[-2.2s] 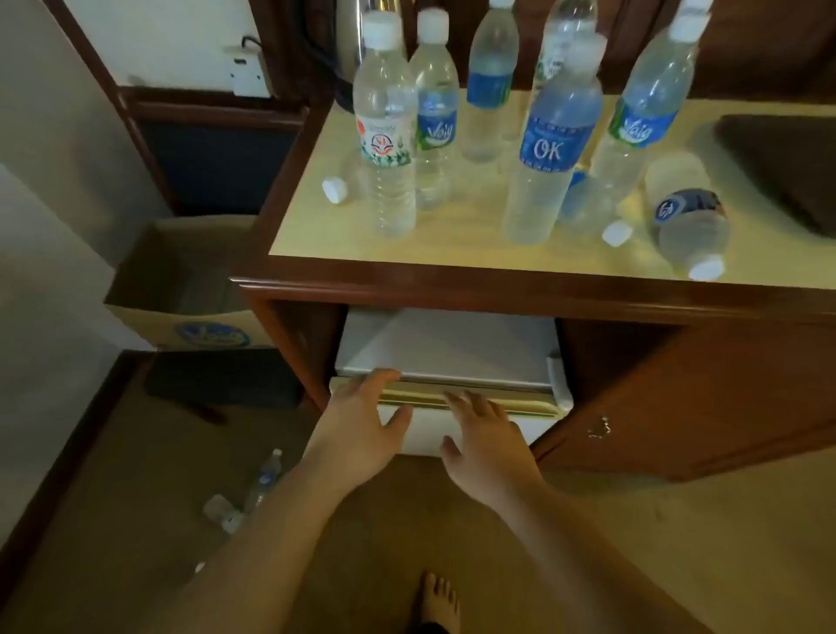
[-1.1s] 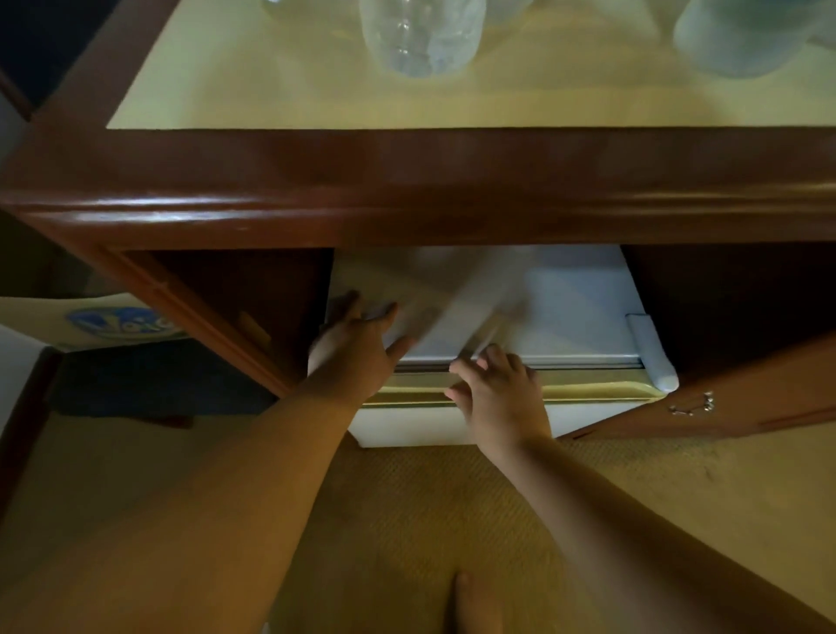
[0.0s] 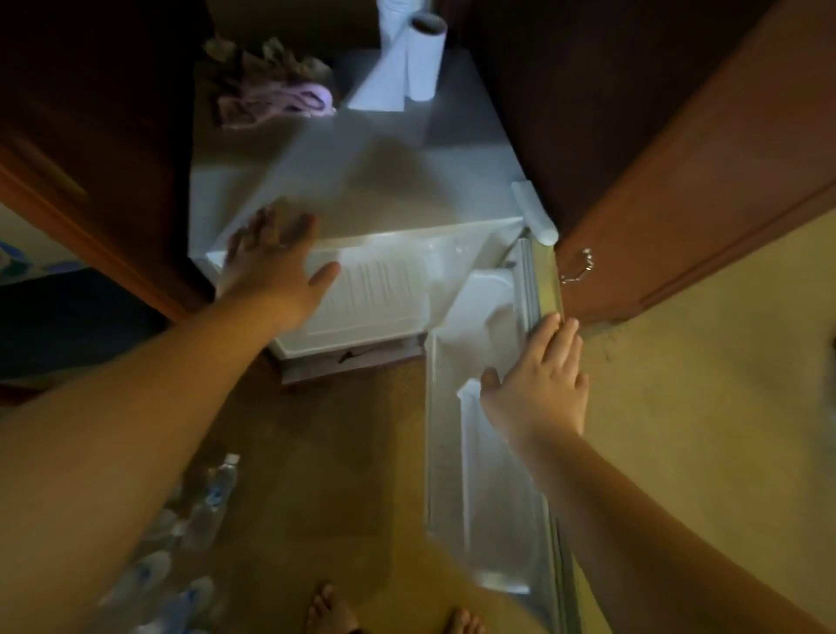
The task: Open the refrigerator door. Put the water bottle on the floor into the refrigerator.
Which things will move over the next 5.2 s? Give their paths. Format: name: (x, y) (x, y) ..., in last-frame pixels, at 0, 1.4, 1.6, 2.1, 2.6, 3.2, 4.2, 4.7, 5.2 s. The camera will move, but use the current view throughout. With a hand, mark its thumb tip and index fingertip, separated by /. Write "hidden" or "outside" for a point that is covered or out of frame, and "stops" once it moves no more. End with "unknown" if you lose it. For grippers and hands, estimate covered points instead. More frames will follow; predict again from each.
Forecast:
white mini fridge door: (503, 438) (623, 383) (498, 323) stops
water bottle with blue-green label: (212, 503) (212, 503) (212, 503) (212, 503) (212, 503) (209, 505) (240, 401) (359, 301) (399, 266)
water bottle with blue-green label: (183, 608) (183, 608) (183, 608) (183, 608) (183, 608) (177, 604) (158, 452) (275, 371) (338, 319)
left hand: (332, 260)/(306, 211) (391, 281)/(360, 223) (371, 333)/(330, 266) outside/(85, 631) outside (169, 599)/(150, 604) (151, 440)/(125, 427) (279, 354)/(269, 341) (345, 303)/(337, 288)
right hand: (489, 362)/(564, 316) (583, 337)/(625, 280) (561, 331)/(600, 269) (180, 479)/(150, 425) (155, 554)/(123, 537) (232, 477)/(204, 475) (245, 384)/(230, 370) (355, 284)/(354, 269) (401, 240)/(414, 236)

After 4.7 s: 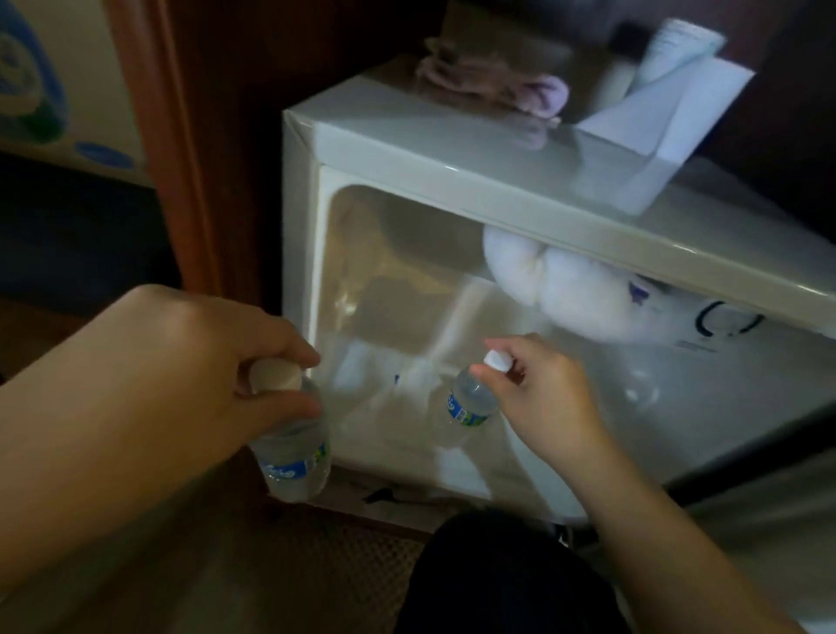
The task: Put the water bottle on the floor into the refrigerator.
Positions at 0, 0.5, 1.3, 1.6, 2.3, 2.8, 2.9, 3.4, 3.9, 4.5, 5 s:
water bottle with blue-green label: (472, 399) (534, 381) (578, 366) (581, 374) stops
water bottle with blue-green label: (289, 442) (453, 403) (492, 356) (522, 368) (541, 358) (556, 355) (560, 356) (551, 365) stops
left hand: (319, 405)/(313, 374) (467, 380)/(462, 351) (507, 327)/(494, 301) (532, 334)/(520, 330) (551, 360)/(528, 323) (566, 359)/(546, 334) (566, 362)/(548, 333) (537, 373)/(509, 331) outside outside outside
right hand: (477, 367)/(482, 346) (552, 344)/(568, 347) (567, 365)/(610, 347) (475, 432)/(506, 398) (458, 454)/(480, 418) (457, 454)/(479, 419) (457, 455)/(478, 420) (454, 454)/(474, 421) (159, 526)/(143, 526) outside outside

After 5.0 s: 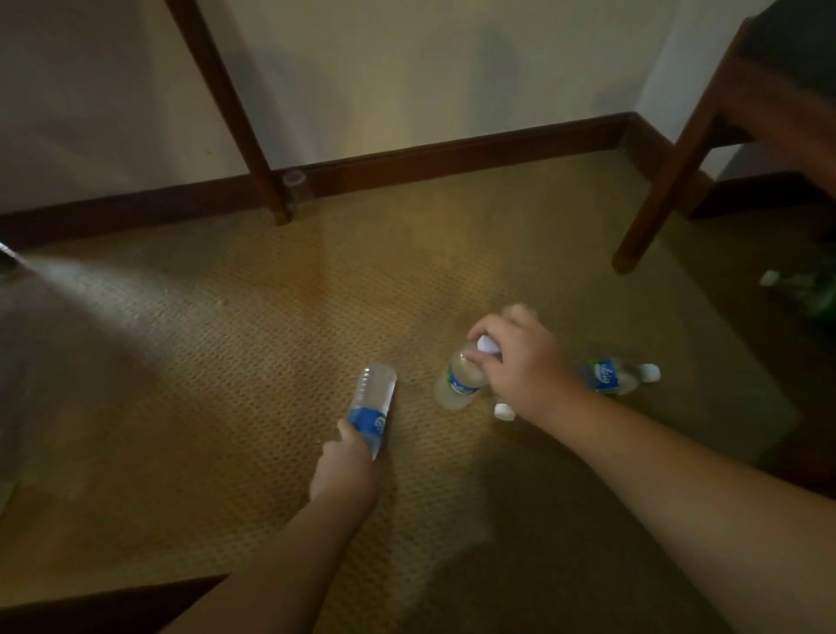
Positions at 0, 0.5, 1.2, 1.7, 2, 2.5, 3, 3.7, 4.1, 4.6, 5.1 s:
water bottle with blue-green label: (464, 374) outside hidden hidden hidden hidden hidden hidden hidden hidden hidden
water bottle with blue-green label: (370, 409) (592, 332) hidden hidden hidden hidden hidden hidden outside outside outside
left hand: (360, 458)/(334, 414) (595, 289)/(548, 290) unknown
right hand: (469, 352)/(474, 341) outside unknown

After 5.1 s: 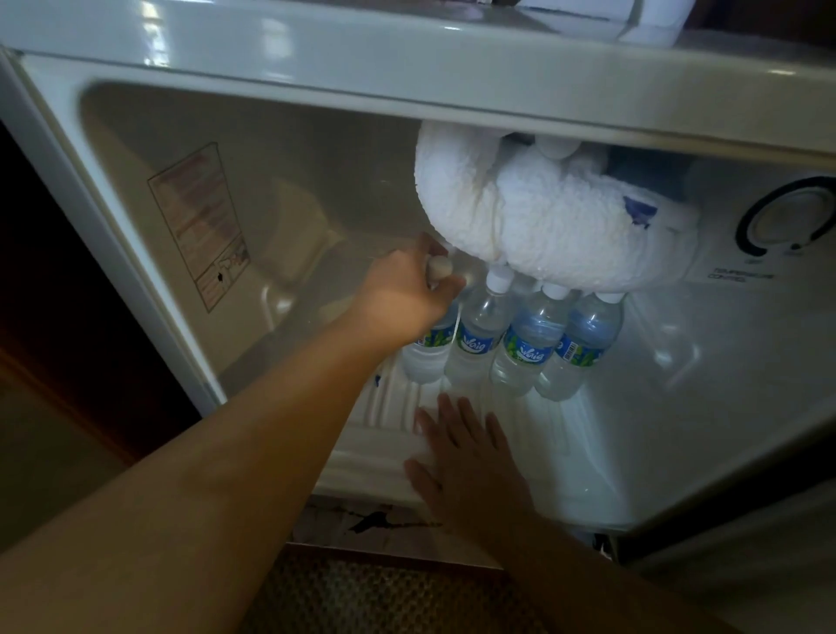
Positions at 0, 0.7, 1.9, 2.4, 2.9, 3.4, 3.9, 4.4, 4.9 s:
water bottle with blue-green label: hidden hidden outside outside outside (282, 504) (359, 356) (374, 325) (382, 322)
clear water bottle with white label: hidden hidden outside outside outside outside (43, 578) (68, 569) (161, 469)
left hand: (460, 274)/(441, 259) outside outside outside outside outside (125, 474)/(151, 435) (152, 458)/(174, 425) (227, 364)/(226, 352)
right hand: (413, 460)/(423, 406) (45, 624)/(40, 625) (37, 583)/outside outside/(3, 622) outside (232, 485)/(232, 457) (341, 324)/(348, 305) (361, 266)/(373, 255) (377, 295)/(373, 244)

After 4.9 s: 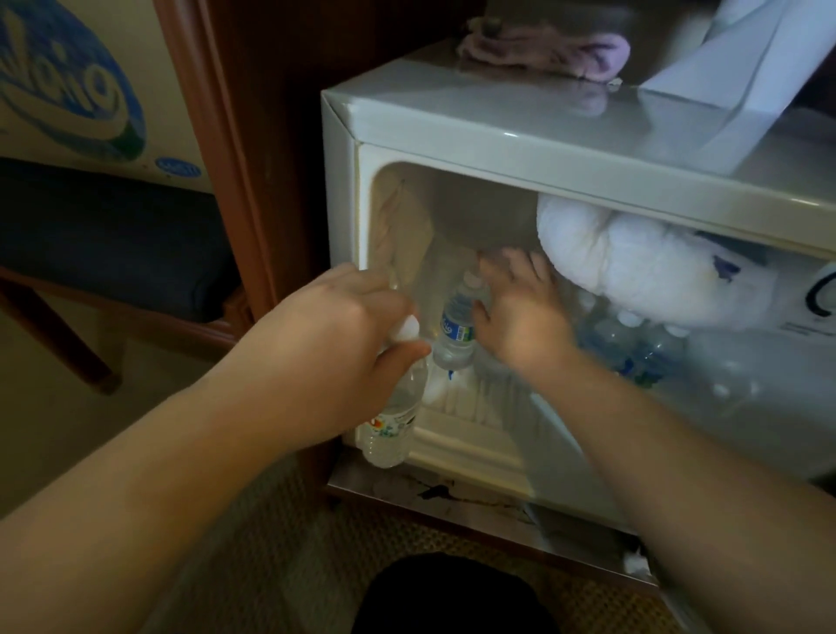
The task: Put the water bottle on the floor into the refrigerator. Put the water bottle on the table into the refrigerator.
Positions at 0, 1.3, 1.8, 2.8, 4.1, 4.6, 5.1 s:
clear water bottle with white label: (393, 405) (437, 325) (443, 301) stops
left hand: (426, 344)/(407, 335) (438, 271)/(442, 258) (468, 349)/(462, 312) unknown
right hand: (480, 303)/(481, 261) (454, 454)/(461, 404) (452, 456)/(457, 405) unknown

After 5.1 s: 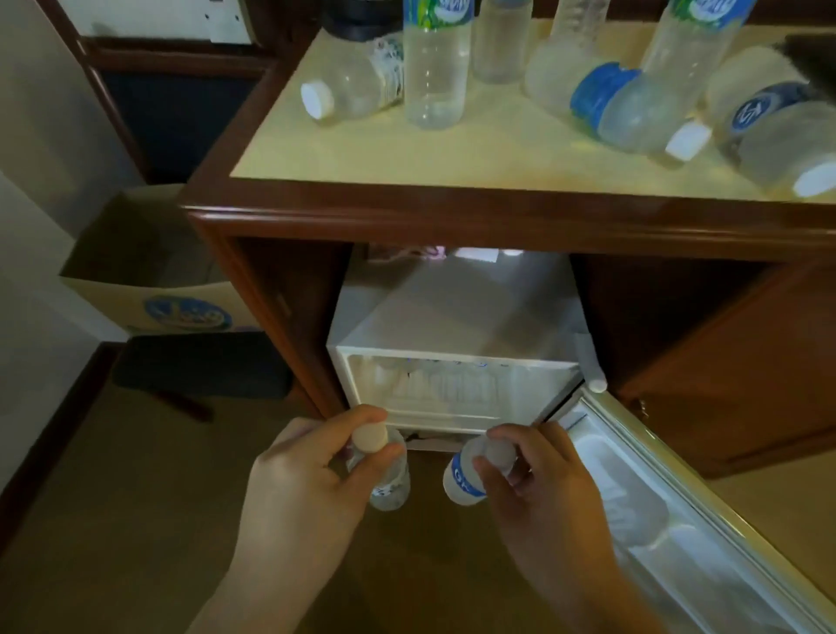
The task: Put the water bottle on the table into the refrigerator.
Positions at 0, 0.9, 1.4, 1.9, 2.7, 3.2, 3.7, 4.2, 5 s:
water bottle with blue OK label: (475, 469) (497, 392) (501, 377) (500, 375) (505, 373) (505, 373) (505, 373) (505, 373) hidden
water bottle with white, red and green label: (384, 471) (418, 450) (421, 438) (442, 406) (474, 378) (481, 376) (478, 383) (478, 383) hidden
left hand: (396, 462)/(385, 418) (425, 450)/(423, 432) (427, 434)/(429, 422) (451, 394)/(448, 381) (485, 364)/(478, 358) (496, 368)/(482, 353) (463, 393)/(455, 377) (436, 407)/(389, 331) outside
right hand: (477, 468)/(484, 446) (502, 388)/(508, 378) (507, 364)/(517, 355) (496, 379)/(512, 359) (510, 341)/(514, 317) (509, 342)/(513, 318) (509, 338)/(514, 316) (523, 434)/(525, 352) outside

